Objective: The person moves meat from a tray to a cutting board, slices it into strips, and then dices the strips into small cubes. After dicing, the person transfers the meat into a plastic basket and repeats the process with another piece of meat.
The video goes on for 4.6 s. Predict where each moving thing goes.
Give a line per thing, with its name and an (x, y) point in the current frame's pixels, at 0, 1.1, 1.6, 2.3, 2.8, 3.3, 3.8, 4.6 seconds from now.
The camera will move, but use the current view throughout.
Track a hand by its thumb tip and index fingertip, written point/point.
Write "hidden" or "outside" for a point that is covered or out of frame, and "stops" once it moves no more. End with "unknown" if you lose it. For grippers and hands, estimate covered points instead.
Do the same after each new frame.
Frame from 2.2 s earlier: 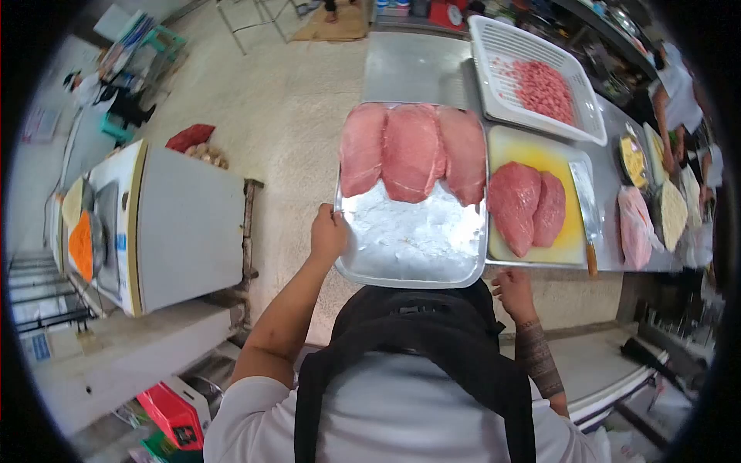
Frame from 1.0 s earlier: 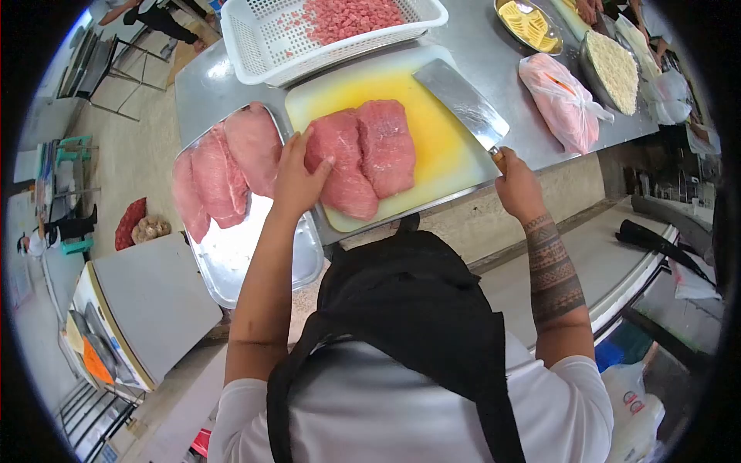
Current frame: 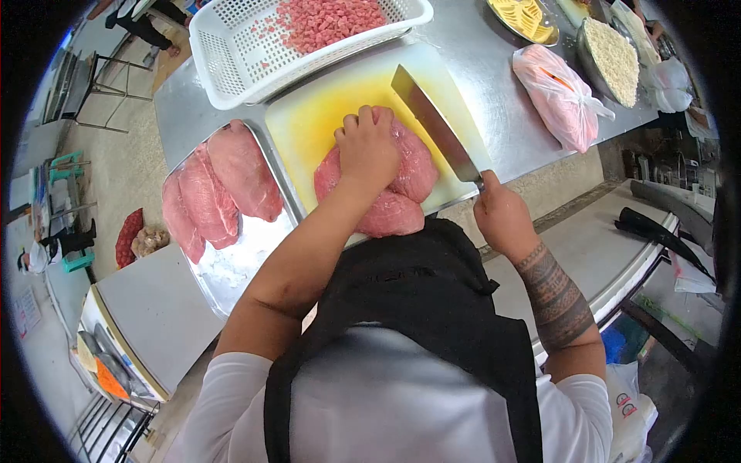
cleaver with wooden handle: (438, 127) (413, 126) (405, 117) (420, 134) (396, 118) (410, 137) stops
left hand: (385, 135)/(384, 116) (386, 130)/(382, 114) (384, 131)/(380, 113) (379, 135)/(374, 118) (379, 137)/(376, 114) (377, 135)/(372, 120) (377, 140)/(372, 119) (369, 140)/(365, 122)
right hand: (481, 199)/(484, 186) (459, 186)/(459, 171) (459, 177)/(456, 164) (468, 193)/(472, 181) (452, 179)/(449, 162) (461, 207)/(461, 192) (469, 197)/(469, 181) (460, 195)/(462, 182)

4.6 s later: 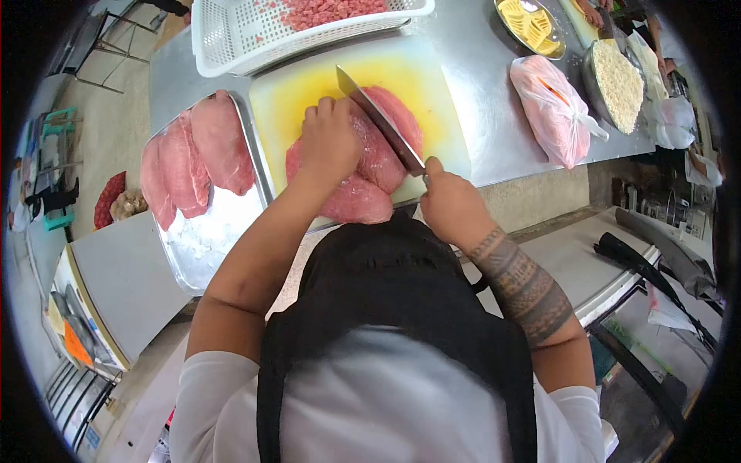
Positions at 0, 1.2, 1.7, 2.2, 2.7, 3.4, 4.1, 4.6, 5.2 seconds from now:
cleaver with wooden handle: (382, 122) (364, 115) (370, 118) (390, 148) (380, 132) (384, 150) (374, 137) (370, 143) (367, 136)
left hand: (346, 124)/(345, 105) (343, 125)/(343, 104) (342, 128)/(343, 110) (341, 128)/(342, 108) (334, 131)/(336, 108) (335, 136)/(335, 111) (333, 134)/(333, 114) (332, 133)/(330, 115) (333, 143)/(332, 117)
right hand: (431, 191)/(435, 177) (412, 180)/(416, 164) (425, 187)/(427, 173) (444, 222)/(446, 210) (440, 210)/(443, 195) (441, 221)/(441, 203) (438, 216)/(439, 198) (425, 211)/(428, 199) (428, 218)/(433, 204)

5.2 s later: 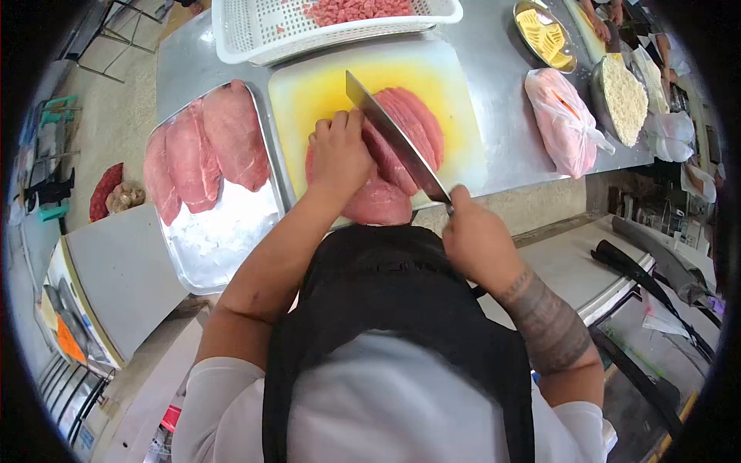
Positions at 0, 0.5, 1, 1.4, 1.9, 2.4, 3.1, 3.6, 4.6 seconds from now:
cleaver with wooden handle: (397, 138) (352, 105) (380, 135) (395, 155) (375, 143) (390, 148) (337, 109) (372, 145) (480, 113)
oblong piece of raw meat: (403, 137) (403, 125) (402, 136) (402, 135) (401, 138) (405, 139) (400, 129) (400, 137) (422, 125)
tapered piece of raw meat: (365, 197) (365, 197) (365, 197) (365, 197) (365, 197) (365, 197) (365, 197) (365, 197) (362, 178)
left hand: (358, 142)/(359, 116) (356, 139)/(353, 116) (357, 138)/(355, 118) (354, 141)/(353, 120) (354, 141)/(351, 119) (349, 146)/(348, 126) (351, 148)/(350, 130) (349, 144)/(347, 127) (381, 227)/(401, 194)
right hand: (454, 222)/(459, 208) (398, 160)/(398, 154) (426, 204)/(431, 193) (449, 235)/(454, 222) (426, 211)/(427, 202) (435, 222)/(440, 208) (387, 168)/(388, 155) (419, 214)/(424, 199) (488, 173)/(489, 158)

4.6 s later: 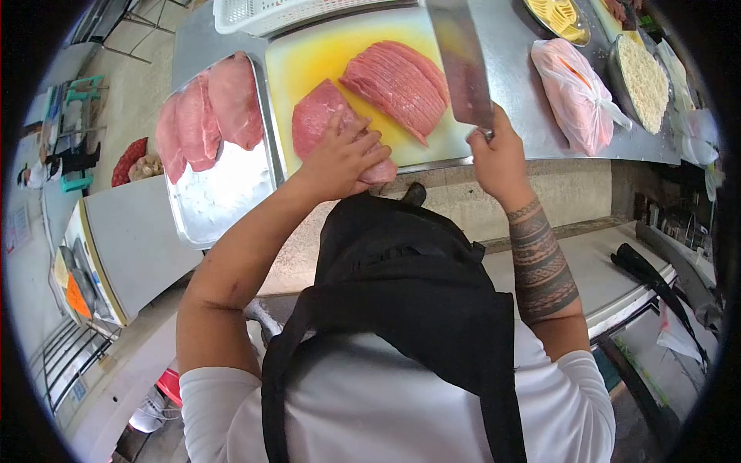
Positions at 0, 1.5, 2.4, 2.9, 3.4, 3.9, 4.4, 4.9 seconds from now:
cleaver with wooden handle: (463, 64) (474, 111) (475, 107) (474, 107) (424, 95) (415, 95) (403, 85) (393, 86)
oblong piece of raw meat: (396, 88) (396, 88) (418, 81) (410, 91) (391, 93) (394, 95) (393, 95) (393, 88)
tapered piece of raw meat: (333, 127) (291, 108) stops
long stack of meat slices: hidden (366, 80) (314, 38) stops
left hand: (365, 187)/(385, 152) (331, 83)/(335, 63) (399, 94)/(434, 59) (398, 96)/(419, 76) (384, 95)/(374, 88) (389, 93)/(372, 55) (383, 94)/(377, 58) (382, 95)/(374, 61)
right hand: (475, 127)/(478, 113) (467, 170)/(479, 165) (465, 169)/(479, 164) (463, 168)/(479, 164) (447, 160)/(456, 152) (449, 154)/(454, 148) (438, 157)/(443, 149) (423, 151)/(427, 146)

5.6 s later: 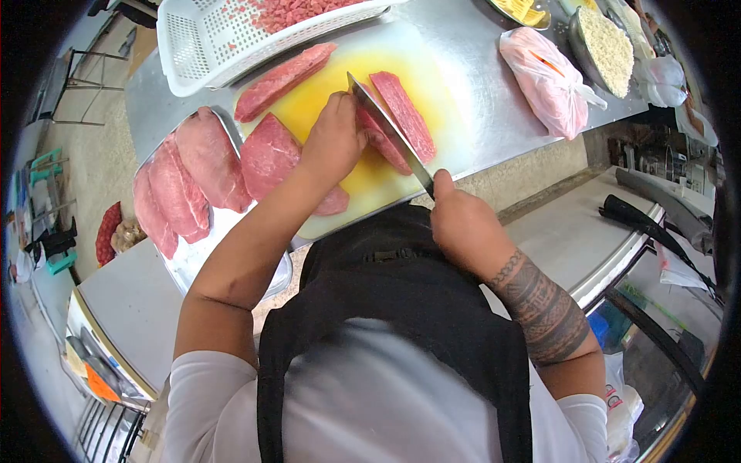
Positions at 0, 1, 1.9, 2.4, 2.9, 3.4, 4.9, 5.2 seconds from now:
cleaver with wooden handle: (390, 133) (397, 124) (402, 137) (392, 140) (356, 115) (429, 110) (425, 98) (439, 105)
oblong piece of raw meat: (394, 124) (394, 125) (391, 120) (398, 120) (392, 119) (394, 125) (372, 111) (367, 114)
left hand: (367, 130)/(355, 101) (376, 139)/(355, 110) (374, 135)/(353, 106) (365, 135)/(355, 106) (356, 134)/(350, 113) (386, 127)/(361, 95) (401, 127)/(362, 88) (407, 129)/(367, 90)
right hand: (442, 203)/(443, 191) (442, 194)/(444, 183) (443, 205)/(447, 197) (440, 210)/(444, 200) (396, 174)/(400, 163) (456, 182)/(466, 171) (460, 162)/(465, 147) (476, 183)/(477, 147)

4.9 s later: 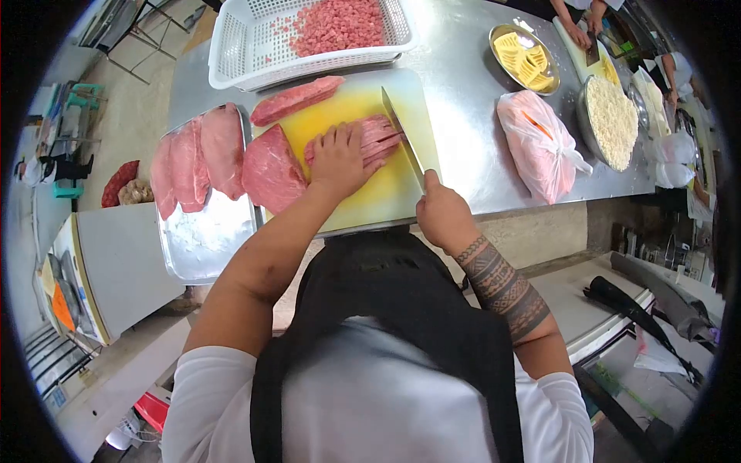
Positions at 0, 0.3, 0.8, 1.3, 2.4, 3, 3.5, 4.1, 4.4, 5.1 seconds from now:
cleaver with wooden handle: (404, 139) (415, 146) (407, 129) (419, 135) (387, 118) (383, 109) (399, 151) (379, 129) (382, 127) (375, 128)
oblong piece of raw meat: (359, 142) (352, 143) (350, 144) (354, 142) (347, 146) (346, 147) (346, 147) (343, 148) (344, 150) (353, 148)
left hand: (381, 162)/(355, 121) (383, 163)/(357, 123) (383, 157)/(364, 121) (386, 143)/(365, 115) (385, 139)/(378, 124) (380, 132)/(376, 123) (369, 140)/(372, 124) (369, 140)/(367, 128) (366, 140)/(364, 129) (376, 165)/(353, 121)
right hand: (424, 201)/(431, 189) (434, 224)/(442, 191) (429, 199)/(437, 171) (422, 203)/(436, 196) (409, 183)/(420, 179) (403, 172)/(412, 171) (428, 223)/(440, 221) (405, 195)/(414, 189) (411, 195)/(419, 189) (401, 195)/(409, 184)

